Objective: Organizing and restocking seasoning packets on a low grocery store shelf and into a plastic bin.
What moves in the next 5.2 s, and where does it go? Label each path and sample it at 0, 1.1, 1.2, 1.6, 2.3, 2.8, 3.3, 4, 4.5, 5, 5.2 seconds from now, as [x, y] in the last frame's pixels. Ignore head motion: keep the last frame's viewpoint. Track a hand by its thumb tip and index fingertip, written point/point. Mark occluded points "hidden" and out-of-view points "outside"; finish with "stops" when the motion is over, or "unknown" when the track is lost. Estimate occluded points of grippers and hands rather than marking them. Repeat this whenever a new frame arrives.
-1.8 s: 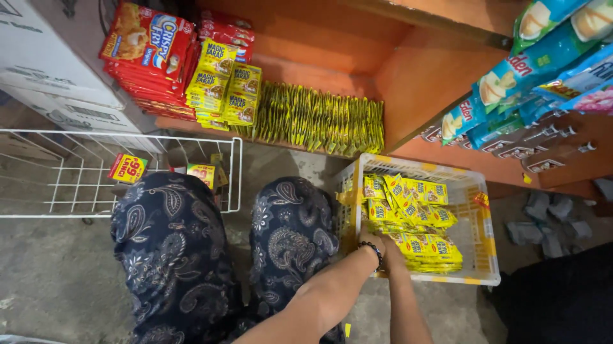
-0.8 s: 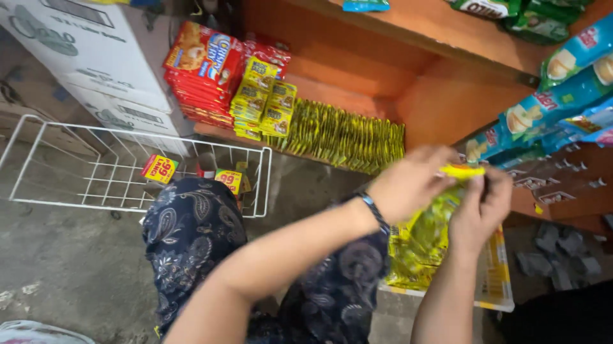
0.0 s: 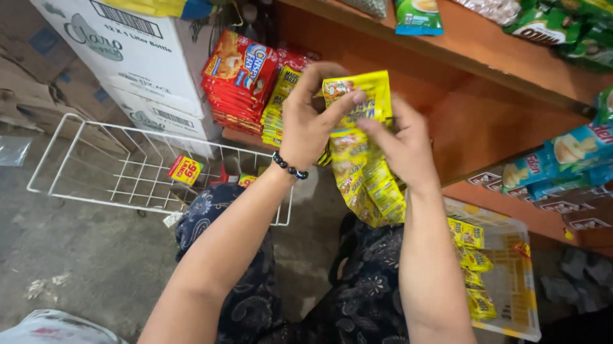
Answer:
long strip of yellow Magic Sarap sachets: [358, 143] [338, 173] [344, 167] [362, 162] [346, 125] [355, 112] [357, 113] [351, 115] [337, 123] [355, 111] [363, 107]
left hand: [363, 96]/[349, 77] [358, 115]/[356, 125] [360, 112]/[366, 113] [367, 119]/[377, 104] [354, 94]/[347, 76] [359, 101]/[342, 54] [351, 97]/[353, 81] [340, 89]/[328, 83] [334, 80]/[327, 70] [354, 108]/[331, 83] [357, 122]/[336, 88]
right hand: [363, 122]/[365, 100] [375, 187]/[378, 114] [363, 176]/[366, 109] [400, 126]/[384, 104] [364, 116]/[357, 96] [377, 90]/[374, 78] [371, 90]/[369, 87] [393, 84]/[383, 102] [345, 112]/[343, 96] [371, 92]/[370, 80] [386, 87]/[387, 78]

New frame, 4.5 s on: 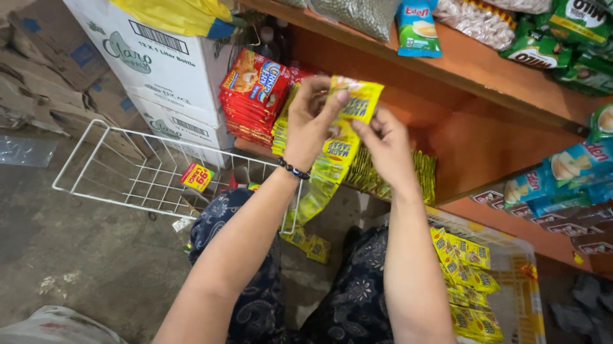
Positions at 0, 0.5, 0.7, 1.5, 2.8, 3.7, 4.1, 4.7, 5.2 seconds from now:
long strip of yellow Magic Sarap sachets: [343, 134] [361, 125] [368, 121] [358, 128] [435, 92] [426, 104] [428, 68] [443, 48] [443, 49]
left hand: [342, 97]/[337, 88] [360, 123]/[341, 100] [363, 136]/[345, 105] [337, 118]/[346, 101] [416, 103]/[416, 58] [396, 55]/[417, 22] [407, 28]/outside [421, 70]/[414, 31] [418, 82]/[409, 32]
right hand: [352, 126]/[350, 112] [376, 109]/[375, 98] [390, 105]/[390, 97] [427, 108]/[398, 109] [439, 102]/[462, 86] [443, 109]/[463, 106] [428, 94]/[473, 59] [433, 81]/[484, 52] [433, 85]/[435, 63]

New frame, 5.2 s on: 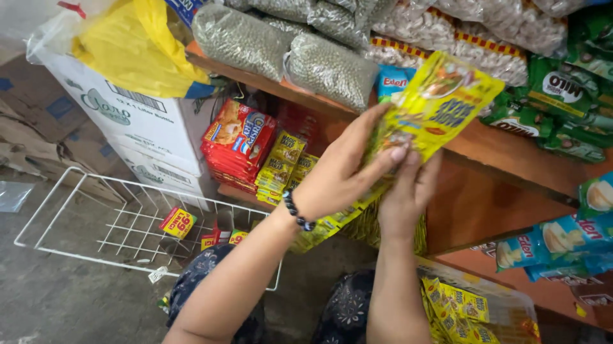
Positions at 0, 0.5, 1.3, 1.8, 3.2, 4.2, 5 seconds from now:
long strip of yellow Magic Sarap sachets: [421, 119] [405, 150] [356, 178] [357, 157] [359, 196] [361, 161] [396, 163]
left hand: [396, 154]/[386, 103] [359, 168]/[368, 181] [347, 157]/[353, 136] [343, 153]/[335, 121] [341, 149]/[367, 163] [337, 158]/[335, 120] [365, 193]/[376, 184]
right hand: [414, 153]/[416, 128] [421, 157]/[426, 140] [374, 186]/[370, 166] [368, 171]/[374, 140] [365, 188]/[371, 171] [343, 186]/[366, 149] [413, 160]/[444, 141]

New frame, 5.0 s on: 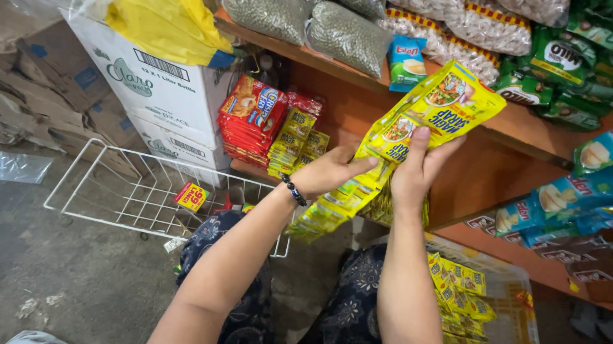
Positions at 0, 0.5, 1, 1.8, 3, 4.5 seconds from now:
long strip of yellow Magic Sarap sachets: [407, 134] [383, 151] [368, 158] [352, 125] [454, 152] [379, 164]
left hand: [376, 162]/[386, 156] [372, 150]/[375, 139] [354, 135]/[367, 118] [354, 129]/[337, 101] [376, 178]/[378, 175] [366, 144]/[359, 128]
right hand: [424, 129]/[454, 112] [399, 146]/[429, 125] [389, 168]/[388, 155] [355, 150]/[371, 126] [509, 173]/[512, 146] [401, 151]/[382, 148]

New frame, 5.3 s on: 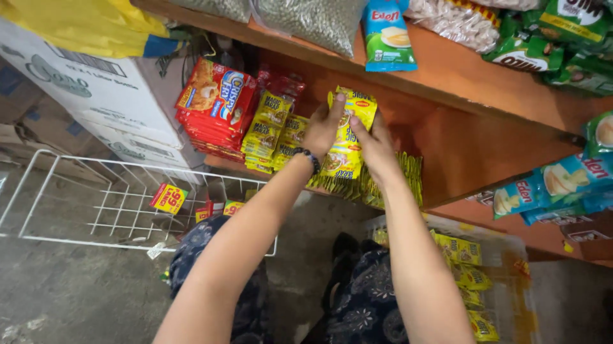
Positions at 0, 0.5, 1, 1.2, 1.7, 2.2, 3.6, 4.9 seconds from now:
long strip of yellow Magic Sarap sachets: [347, 134] [338, 146] [336, 145] [334, 151] [327, 160] [323, 154] [388, 221] [342, 170]
left hand: [341, 96]/[346, 105] [336, 135]/[332, 133] [333, 131]/[325, 124] [329, 131]/[327, 132] [326, 137]/[326, 125] [308, 174]/[314, 130] [361, 190]/[374, 170] [328, 127]/[345, 111]
right hand: [354, 116]/[356, 101] [353, 134]/[344, 132] [350, 125]/[337, 126] [347, 130]/[348, 124] [334, 138]/[349, 129] [332, 134]/[344, 126] [423, 181]/[412, 169] [348, 164]/[353, 146]

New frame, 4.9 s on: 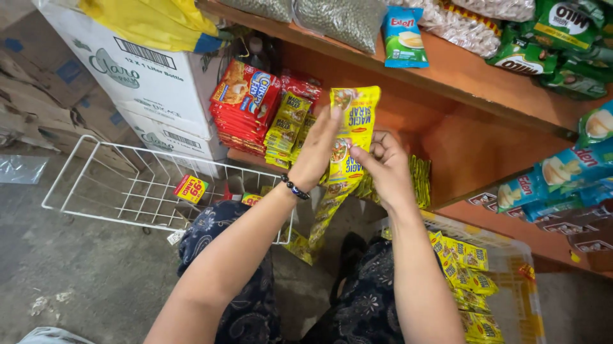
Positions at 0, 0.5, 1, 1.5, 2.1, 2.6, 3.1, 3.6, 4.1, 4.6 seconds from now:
long strip of yellow Magic Sarap sachets: [349, 153] [330, 143] [284, 133] [314, 148] [360, 143] [358, 148] [352, 142] [360, 141] [371, 133] [324, 133]
left hand: [338, 111]/[353, 102] [329, 107]/[333, 99] [237, 71]/[246, 59] [258, 80]/[250, 63] [340, 119]/[350, 108] [336, 125]/[344, 113] [348, 128]/[339, 115] [357, 133]/[350, 121] [376, 138]/[359, 112] [315, 108]/[310, 102]
right hand: [354, 149]/[358, 135] [343, 156]/[348, 142] [331, 219]/[324, 208] [381, 192]/[391, 156] [391, 148]/[417, 130] [380, 131]/[398, 118] [374, 122]/[386, 99] [385, 124]/[377, 111] [402, 111]/[405, 113] [323, 182]/[318, 164]

